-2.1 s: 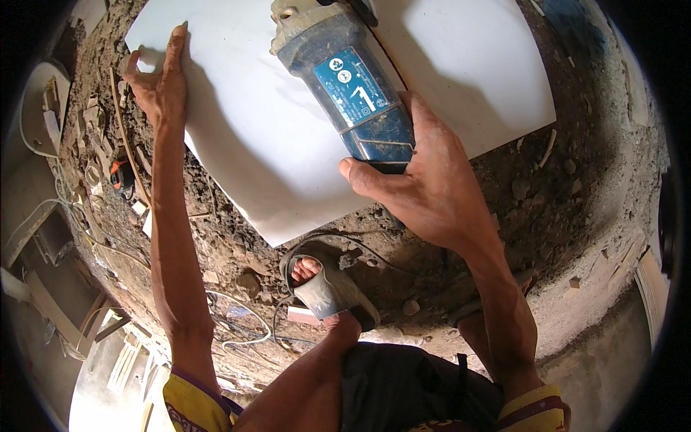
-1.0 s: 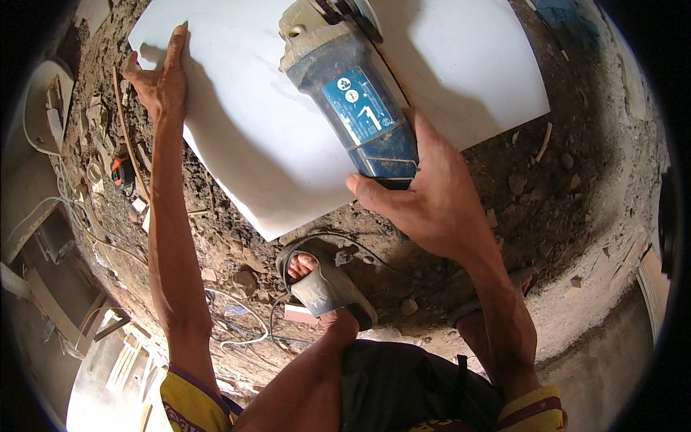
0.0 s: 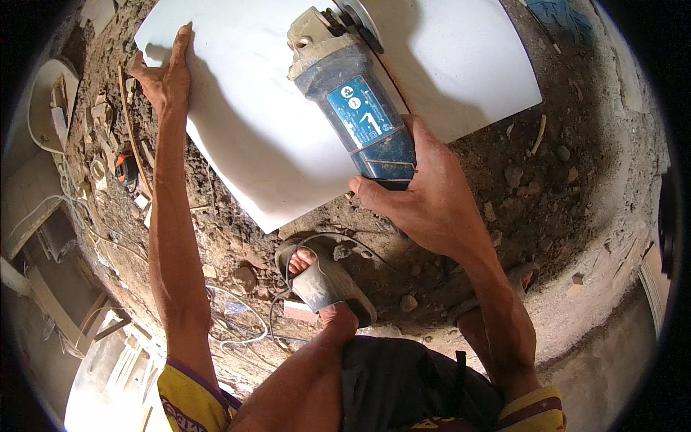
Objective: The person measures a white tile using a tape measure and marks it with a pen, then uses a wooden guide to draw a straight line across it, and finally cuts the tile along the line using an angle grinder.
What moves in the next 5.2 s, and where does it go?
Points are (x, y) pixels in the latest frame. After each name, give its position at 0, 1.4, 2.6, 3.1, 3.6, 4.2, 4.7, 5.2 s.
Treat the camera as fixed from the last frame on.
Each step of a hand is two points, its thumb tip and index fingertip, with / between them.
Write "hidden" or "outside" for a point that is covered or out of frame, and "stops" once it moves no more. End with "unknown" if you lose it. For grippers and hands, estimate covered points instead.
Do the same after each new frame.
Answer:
blue and gray angle grinder: (355, 99) (373, 125) (381, 139) (385, 144) (393, 158) (393, 161) (400, 174) (407, 189)
right hand: (363, 184)/(385, 144) (377, 209)/(399, 165) (386, 221)/(410, 174) (391, 227)/(414, 183) (396, 239)/(418, 193) (394, 243)/(413, 194) (401, 255)/(424, 206) (407, 267)/(430, 215)

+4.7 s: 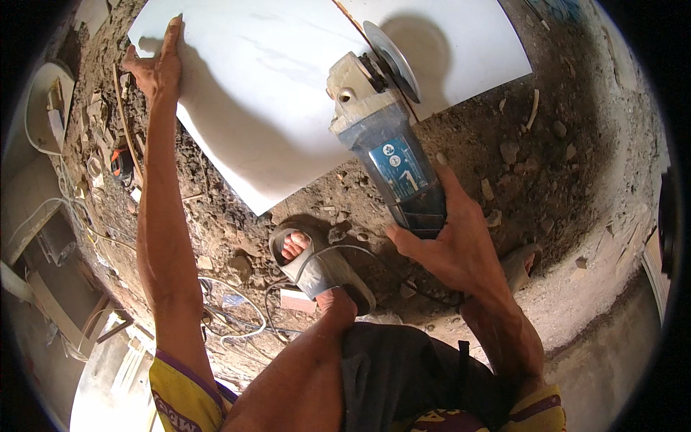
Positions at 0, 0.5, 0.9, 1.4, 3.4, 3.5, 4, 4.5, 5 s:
blue and gray angle grinder: (389, 146) (398, 162) (405, 175) (388, 143) (396, 162) (396, 163) (390, 149) (397, 163) (402, 178)
right hand: (394, 229)/(416, 179) (401, 242)/(424, 189) (407, 250)/(429, 200) (394, 228)/(414, 179) (403, 241)/(423, 193) (403, 240)/(423, 192) (399, 233)/(418, 183) (405, 242)/(422, 194) (408, 255)/(425, 209)

